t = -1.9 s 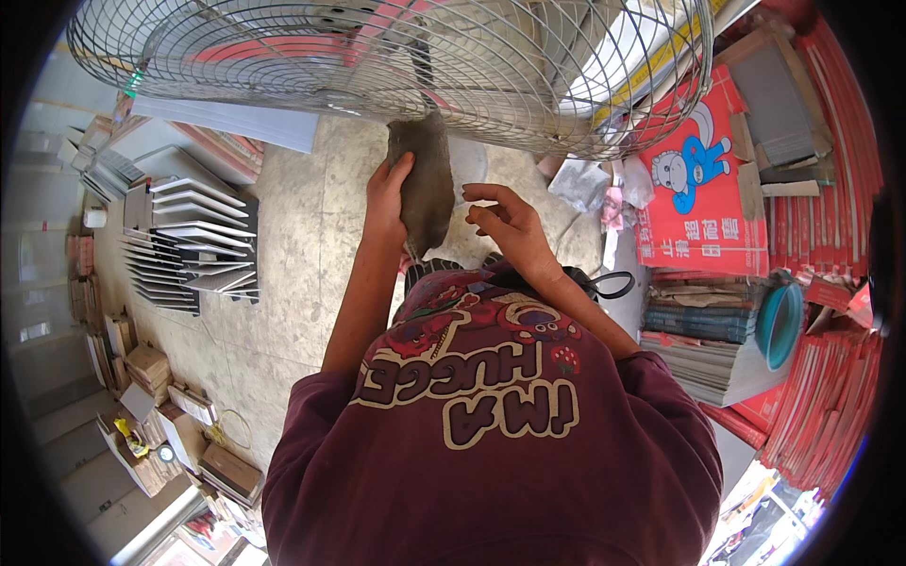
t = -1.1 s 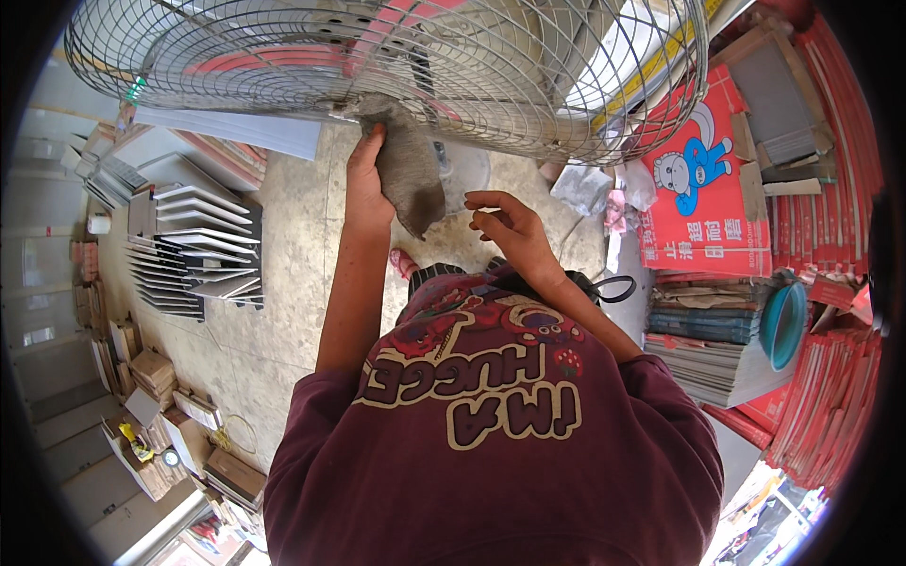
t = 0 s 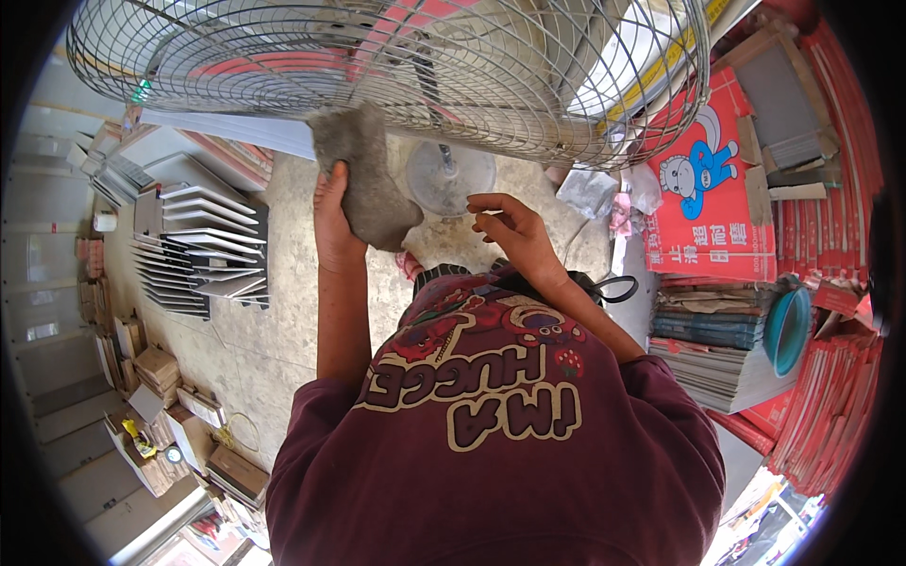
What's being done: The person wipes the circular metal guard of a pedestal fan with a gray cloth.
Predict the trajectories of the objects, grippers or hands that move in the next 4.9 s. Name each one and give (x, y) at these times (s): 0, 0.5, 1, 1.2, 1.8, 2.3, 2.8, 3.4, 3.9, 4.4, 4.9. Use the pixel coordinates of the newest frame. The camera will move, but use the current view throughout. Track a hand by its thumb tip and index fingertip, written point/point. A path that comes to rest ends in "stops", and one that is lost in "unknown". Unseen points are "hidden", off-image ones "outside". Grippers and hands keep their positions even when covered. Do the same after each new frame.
gray cloth: (364, 177) (425, 170) (445, 196) (428, 190) (429, 154) (479, 195) (406, 191) (464, 163) (483, 190) (414, 190) (464, 159)
left hand: (338, 165)/(350, 145) (398, 134)/(408, 126) (429, 168)/(433, 161) (413, 175)/(413, 158) (401, 126)/(418, 111) (468, 165)/(479, 160) (384, 179)/(400, 155) (438, 131)/(454, 119) (471, 168)/(481, 160) (391, 178)/(410, 161) (440, 121)/(457, 116)
right hand: (483, 222)/(474, 203) (490, 223)/(481, 202) (483, 217)/(478, 185) (468, 221)/(457, 189) (462, 171)/(450, 138) (502, 205)/(500, 170) (444, 216)/(419, 186) (488, 179)/(481, 130) (501, 202)/(500, 164) (448, 208)/(421, 177) (496, 160)/(480, 116)

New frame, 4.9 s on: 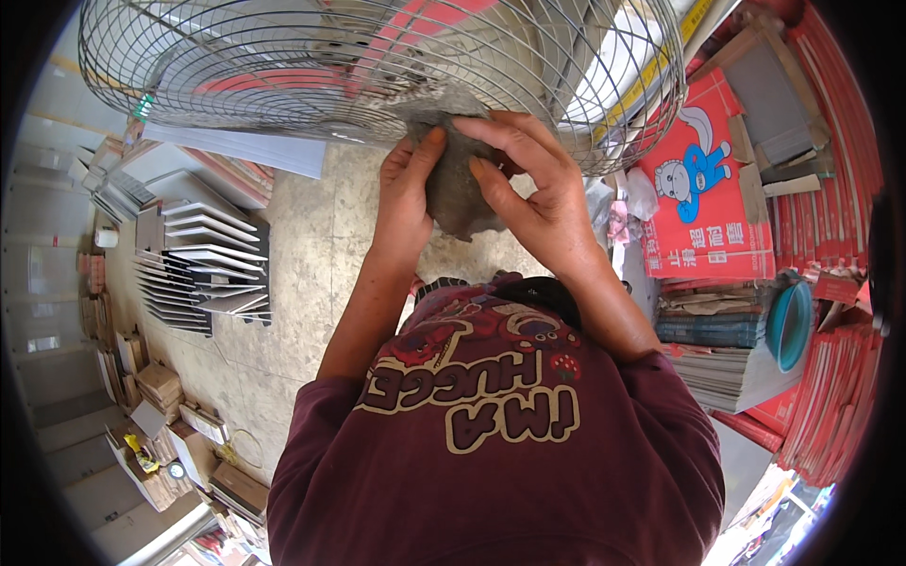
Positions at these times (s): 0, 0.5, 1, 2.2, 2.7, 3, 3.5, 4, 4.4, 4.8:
gray cloth: (456, 167) (487, 199) (410, 171) (480, 211) (413, 158) (417, 125) (463, 130) (531, 178) (525, 208) (493, 201)
left hand: (433, 133)/(449, 128) (477, 182)/(490, 180) (394, 173)/(408, 160) (468, 195)/(478, 185) (392, 168)/(395, 136) (379, 138)/(393, 102) (438, 177)/(371, 124) (529, 214)/(521, 150) (506, 233)/(512, 180) (465, 221)/(472, 176)
right hand: (485, 167)/(469, 125) (507, 213)/(505, 176) (444, 199)/(422, 164) (504, 219)/(498, 187) (464, 227)/(438, 177) (464, 194)/(433, 134) (512, 172)/(498, 114) (553, 210)/(553, 163) (543, 226)/(536, 186) (524, 224)/(505, 185)

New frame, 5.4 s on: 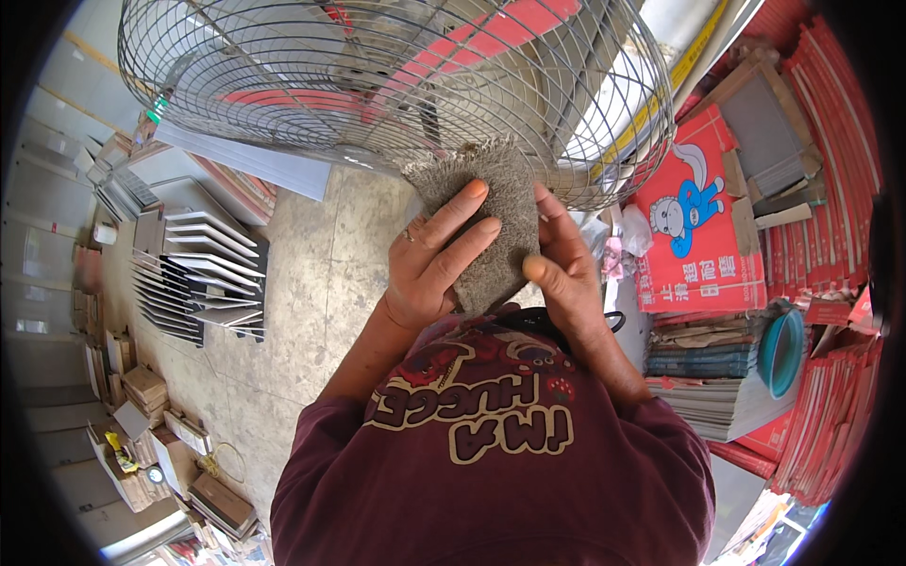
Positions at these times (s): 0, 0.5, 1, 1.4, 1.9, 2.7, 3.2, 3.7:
gray cloth: (486, 224) (454, 166) (475, 162) (512, 158) (554, 221) (501, 245) (446, 148) (571, 177)
left hand: (491, 253)/(492, 218) (486, 189)/(433, 133) (503, 187)/(449, 136) (526, 175)/(497, 109) (544, 222)/(566, 189) (493, 246)/(490, 207) (479, 185)/(414, 132) (571, 200)/(584, 155)
right hand: (524, 263)/(524, 191) (511, 250)/(521, 192) (547, 256)/(552, 190) (551, 244)/(559, 186) (563, 262)/(565, 231) (509, 266)/(513, 247) (514, 223)/(516, 155) (596, 225)/(603, 174)

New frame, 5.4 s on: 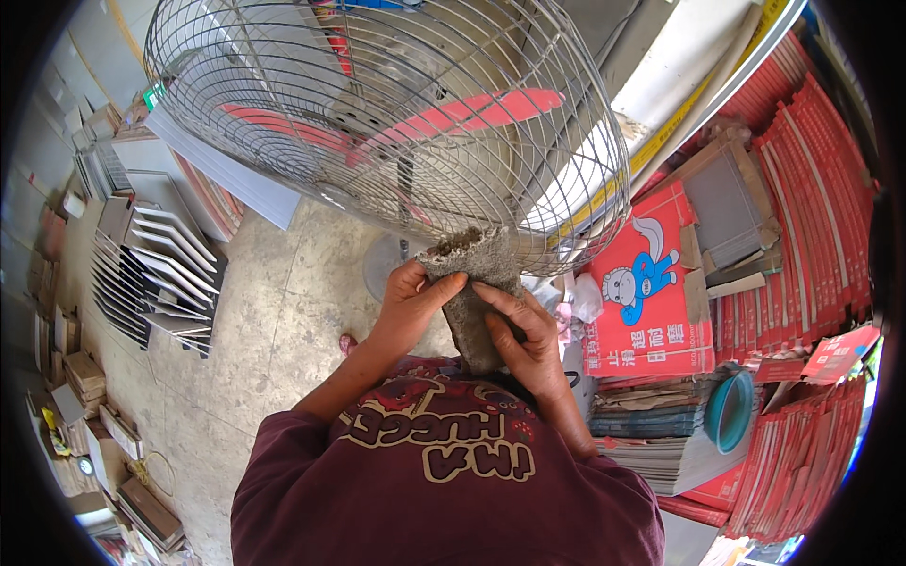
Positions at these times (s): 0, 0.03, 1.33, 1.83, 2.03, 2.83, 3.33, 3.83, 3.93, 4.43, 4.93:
gray cloth: (477, 290) (478, 291) (580, 249) (578, 302) (586, 315) (605, 139) (629, 256) (582, 316) (587, 312) (599, 274) (566, 323)
left hand: (461, 275)/(466, 264) (461, 275)/(466, 264) (474, 319)/(495, 310) (478, 321)/(498, 315) (477, 323)/(497, 318) (453, 323)/(474, 313) (468, 329)/(486, 323) stops
right hand: (496, 320)/(485, 284) (497, 321)/(481, 286) (610, 266)/(609, 223) (601, 313)/(592, 280) (619, 334)/(605, 297) (645, 119)/(620, 62) (658, 255)/(655, 208) (602, 315)/(599, 282) (609, 307)/(605, 272) (625, 281)/(634, 249) (582, 318)/(580, 290)

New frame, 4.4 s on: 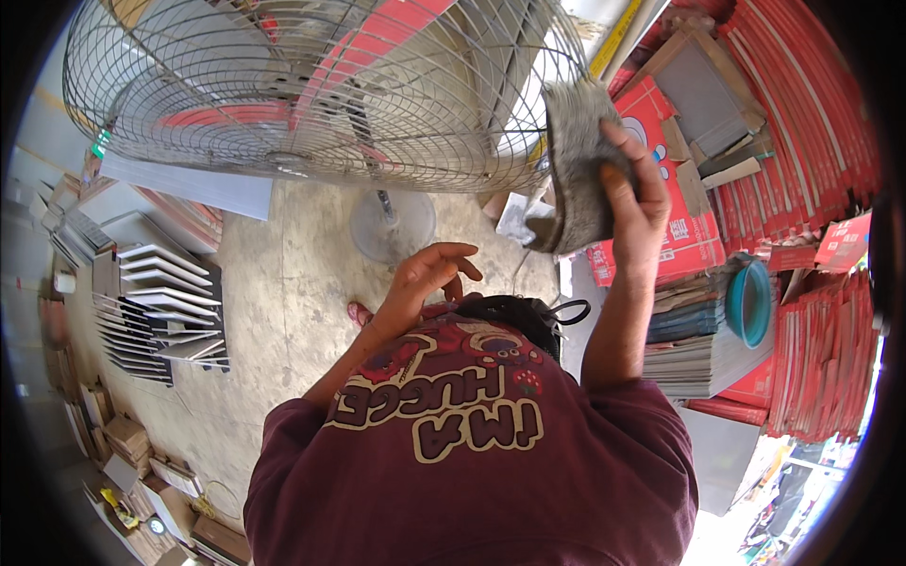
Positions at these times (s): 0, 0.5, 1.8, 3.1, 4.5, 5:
gray cloth: (579, 167) (559, 230) (563, 188) (492, 188) (465, 209) (462, 244)
left hand: (455, 264)/(474, 253) (456, 264)/(475, 253) (455, 262)/(474, 253) (484, 248)/(479, 204) (458, 240)/(463, 216) (455, 247)/(460, 231)
right hand: (609, 169)/(611, 132) (575, 221)/(566, 192) (589, 194)/(599, 160) (518, 220)/(509, 184) (485, 222)/(482, 181) (477, 228)/(473, 198)

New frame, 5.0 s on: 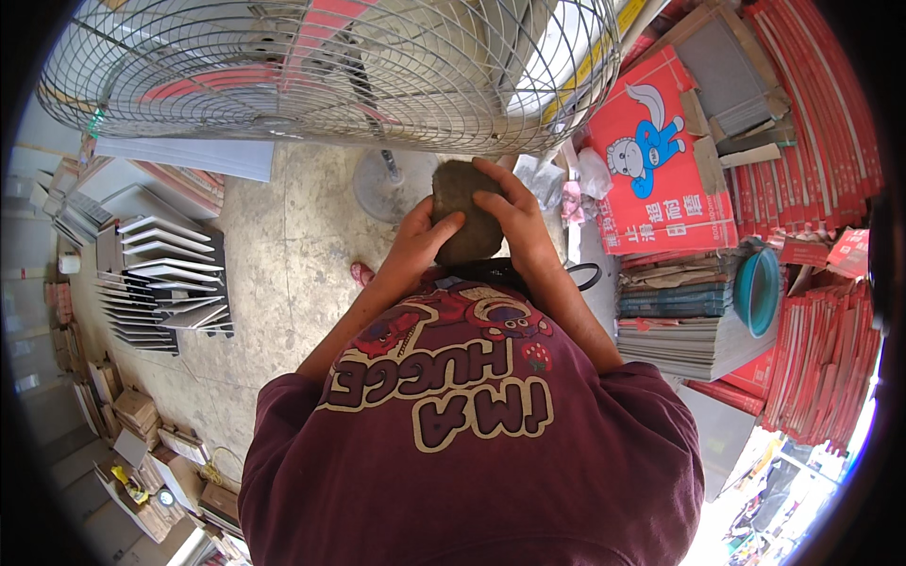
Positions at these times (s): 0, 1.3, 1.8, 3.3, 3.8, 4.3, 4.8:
gray cloth: (466, 212) (444, 198) (414, 154) (385, 188) (377, 202) (302, 165) (339, 180)
left hand: (458, 216)/(464, 197) (430, 181)/(442, 170) (396, 158)/(400, 135) (369, 169)/(377, 154) (359, 173)/(368, 158) (261, 150)/(272, 122) (320, 154)/(325, 141)

